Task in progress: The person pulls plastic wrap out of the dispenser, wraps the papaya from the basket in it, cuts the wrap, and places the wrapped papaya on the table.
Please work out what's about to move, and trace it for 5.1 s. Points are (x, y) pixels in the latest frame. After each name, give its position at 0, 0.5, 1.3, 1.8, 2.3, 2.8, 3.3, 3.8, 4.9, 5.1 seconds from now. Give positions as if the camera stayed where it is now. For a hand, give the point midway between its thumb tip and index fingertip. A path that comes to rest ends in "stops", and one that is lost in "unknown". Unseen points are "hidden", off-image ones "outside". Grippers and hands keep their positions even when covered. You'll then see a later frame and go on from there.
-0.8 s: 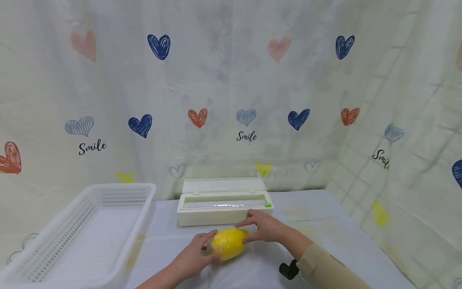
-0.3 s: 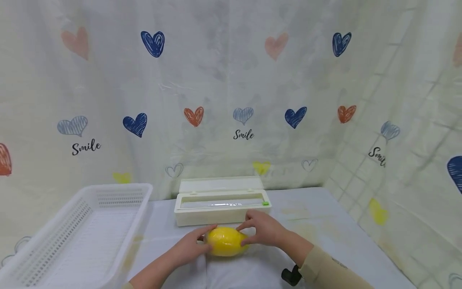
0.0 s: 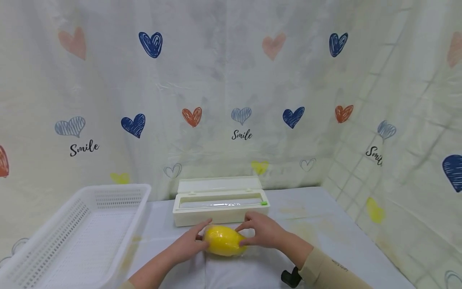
left hand: (218, 234) (215, 236) (223, 231) (224, 233) (223, 232) (221, 266) (229, 266) (229, 257) (224, 253) (225, 248)
right hand: (244, 240) (244, 238) (241, 236) (236, 234) (239, 234) (251, 258) (242, 261) (242, 262) (236, 260) (235, 258)

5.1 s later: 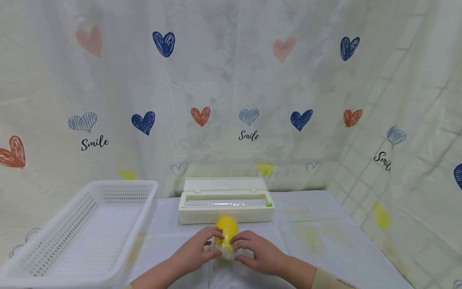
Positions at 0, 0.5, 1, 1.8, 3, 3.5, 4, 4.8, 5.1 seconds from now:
left hand: (230, 247) (231, 242) (234, 238) (234, 233) (235, 232) (235, 233) (233, 234) (229, 233) (222, 234)
right hand: (240, 258) (235, 242) (234, 236) (235, 229) (237, 230) (236, 233) (241, 230) stops

